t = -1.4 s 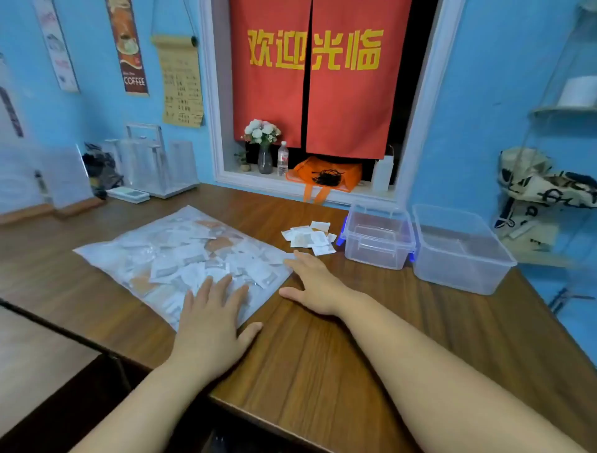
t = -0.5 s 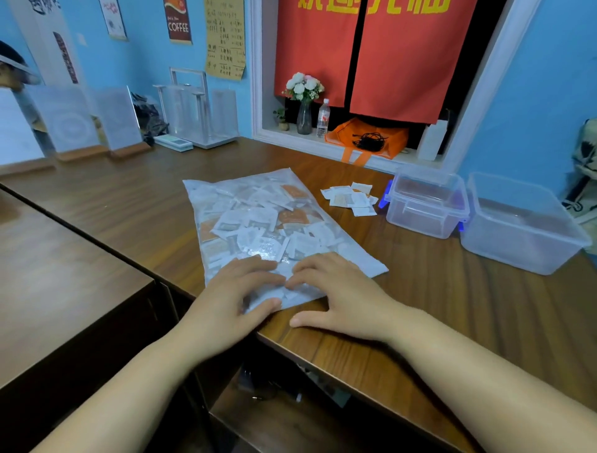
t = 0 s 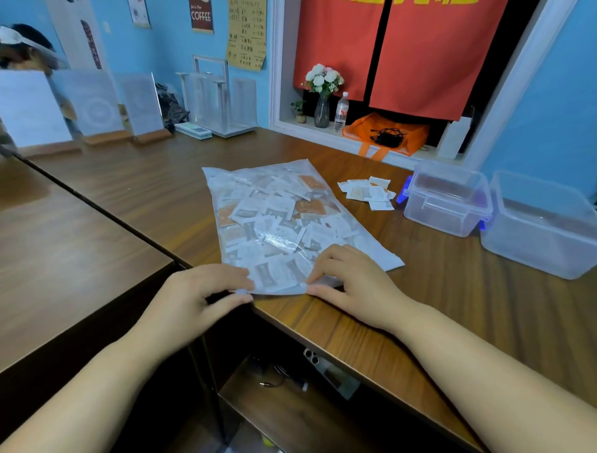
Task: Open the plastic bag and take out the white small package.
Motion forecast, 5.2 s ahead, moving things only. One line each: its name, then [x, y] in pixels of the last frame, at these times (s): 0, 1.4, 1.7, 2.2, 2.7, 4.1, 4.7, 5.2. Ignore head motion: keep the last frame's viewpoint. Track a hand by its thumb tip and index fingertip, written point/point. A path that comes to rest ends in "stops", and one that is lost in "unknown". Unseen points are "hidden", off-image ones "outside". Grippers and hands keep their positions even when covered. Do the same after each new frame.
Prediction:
translucent plastic bag of sachets: [282, 229] [287, 232] [283, 225] [291, 224] [296, 238] [320, 224] [320, 219] [319, 217]
left hand: [254, 298]/[256, 287] [288, 311]/[281, 308] [360, 286]/[350, 258] [333, 302]/[330, 303] [308, 258]/[284, 236] [319, 264]/[319, 256] [334, 264]/[322, 236] [338, 274]/[329, 240]
right hand: [304, 288]/[304, 284] [360, 282]/[361, 281] [357, 276]/[354, 275] [386, 267]/[381, 265] [367, 216]/[373, 209] [360, 260]/[359, 262] [343, 266]/[344, 239] [356, 261]/[367, 255]

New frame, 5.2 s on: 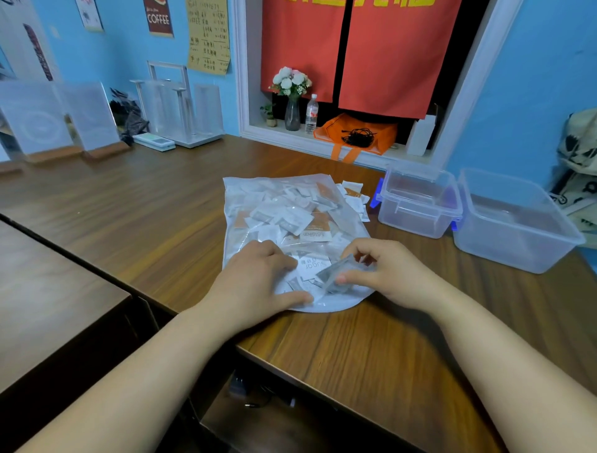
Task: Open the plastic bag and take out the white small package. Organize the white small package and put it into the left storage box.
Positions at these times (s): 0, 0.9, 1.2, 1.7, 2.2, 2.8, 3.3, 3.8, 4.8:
stack of white sachets: [338, 273] [347, 246] [328, 251] [297, 228] [288, 229] [289, 229] [359, 230] [475, 271] [463, 285]
left hand: [314, 293]/[303, 256] [286, 220]/[292, 206] [332, 243]/[330, 221] [293, 233]/[287, 208] [285, 231]/[276, 206] [289, 232]/[280, 203] [339, 226]/[354, 193] [478, 268]/[488, 234] [461, 284]/[448, 240]
right hand: [331, 278]/[343, 270] [347, 240]/[344, 227] [332, 234]/[334, 243] [338, 272]/[328, 261] [318, 299]/[310, 259] [352, 255]/[337, 237] [380, 215]/[369, 201] [478, 260]/[486, 232] [458, 286]/[450, 262]

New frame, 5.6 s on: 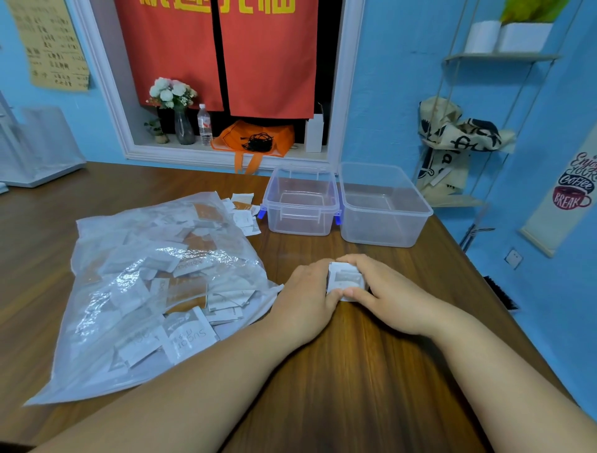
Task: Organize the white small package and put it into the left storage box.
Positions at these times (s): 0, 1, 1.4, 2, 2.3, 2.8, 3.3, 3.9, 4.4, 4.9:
clear storage box with blue latches: [301, 201] [301, 201] [300, 195] [298, 189] [298, 190] [298, 194] [298, 197] [295, 206] stops
stack of white sachets: [345, 279] [309, 180] [299, 197] [286, 212] [285, 224] [287, 224] [286, 222] [282, 226] stops
left hand: [342, 282]/[341, 258] [270, 181]/[266, 191] [267, 187]/[270, 192] [270, 200]/[268, 196] [270, 201]/[267, 197] [269, 196]/[267, 189] [268, 191]/[265, 183] [191, 285]/[194, 303] [204, 333]/[195, 281] [160, 273]/[164, 259]
right hand: [337, 287]/[330, 259] [309, 180]/[307, 169] [296, 197]/[295, 183] [281, 214]/[279, 203] [279, 215]/[276, 215] [275, 221]/[275, 215] [276, 214]/[276, 207] [222, 308]/[207, 303] [221, 320]/[215, 276] [216, 305]/[215, 277]

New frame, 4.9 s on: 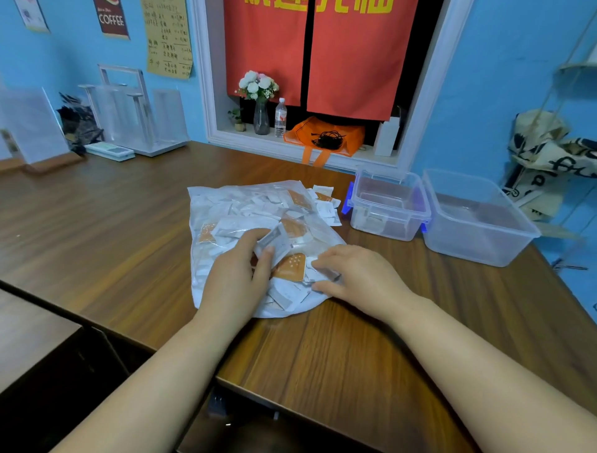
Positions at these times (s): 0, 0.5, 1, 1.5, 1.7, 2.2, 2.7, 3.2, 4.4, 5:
stack of white sachets: [273, 245] [269, 244] [302, 246] [266, 235] [258, 239] [255, 240] [257, 241] [278, 244] [436, 270] [430, 271]
left hand: [272, 243]/[274, 232] [265, 245]/[268, 233] [281, 239]/[297, 232] [271, 243]/[261, 224] [262, 241]/[250, 224] [259, 242]/[248, 225] [262, 243]/[251, 225] [281, 251]/[278, 231] [429, 280]/[427, 256] [425, 272]/[422, 243]
right hand: [308, 281]/[306, 257] [332, 258]/[322, 240] [311, 256]/[314, 235] [305, 278]/[312, 258] [300, 300]/[300, 269] [311, 265]/[303, 266] [277, 309]/[265, 271] [295, 296]/[289, 289] [427, 283]/[427, 234] [428, 277]/[426, 236]

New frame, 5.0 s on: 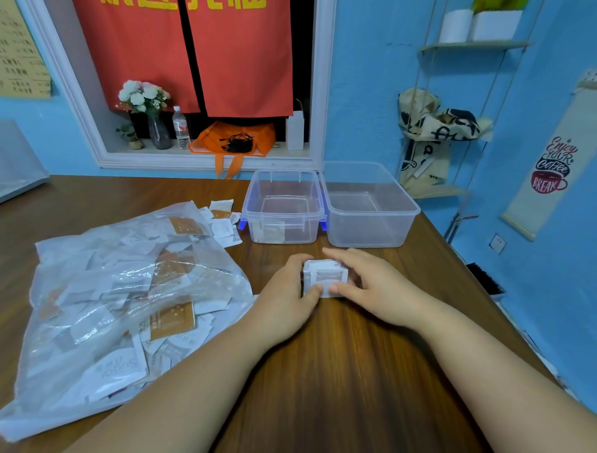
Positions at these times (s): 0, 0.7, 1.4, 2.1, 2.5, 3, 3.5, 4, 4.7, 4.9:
translucent plastic bag of sachets: [131, 304] [131, 304] [131, 304] [131, 304] [131, 304] [131, 304] [131, 304] [134, 287] [139, 289] [139, 289]
stack of white sachets: [325, 277] [328, 278] [284, 188] [265, 210] [263, 214] [262, 216] [267, 223] stops
left hand: [323, 277]/[317, 246] [324, 278]/[320, 259] [279, 192]/[270, 182] [268, 218]/[247, 193] [267, 220]/[248, 192] [266, 219]/[247, 191] [174, 236]/[181, 237] [154, 344]/[155, 296] [131, 345]/[141, 328] [153, 357]/[160, 315]
right hand: [326, 282]/[318, 239] [328, 278]/[314, 256] [283, 196]/[277, 180] [266, 219]/[262, 210] [261, 213]/[259, 210] [261, 207]/[253, 204] [204, 297]/[194, 305] [190, 311]/[172, 276] [205, 304]/[203, 299] [211, 314]/[193, 287]

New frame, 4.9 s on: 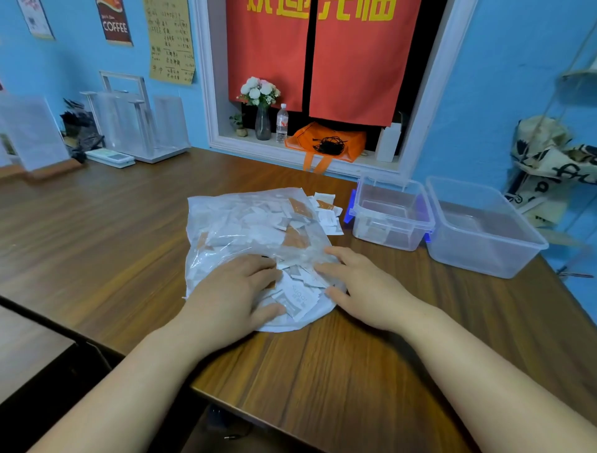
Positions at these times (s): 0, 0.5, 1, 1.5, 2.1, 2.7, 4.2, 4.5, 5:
small bunch of white sachets: hidden hidden hidden hidden [288, 252] [280, 248] [277, 250] [275, 250] [270, 247]
left hand: [285, 305]/[280, 275] [289, 311]/[285, 296] [305, 316]/[299, 302] [311, 304]/[298, 304] [277, 252]/[274, 262] [263, 244]/[268, 247] [269, 248]/[265, 238] [266, 254]/[264, 242] [261, 247]/[258, 236]
right hand: [321, 287]/[308, 260] [304, 319]/[292, 287] [309, 290]/[302, 265] [319, 271]/[311, 263] [327, 261]/[317, 259] [308, 307]/[296, 284] [302, 286]/[292, 271] [297, 305]/[276, 284] [287, 312]/[273, 279]

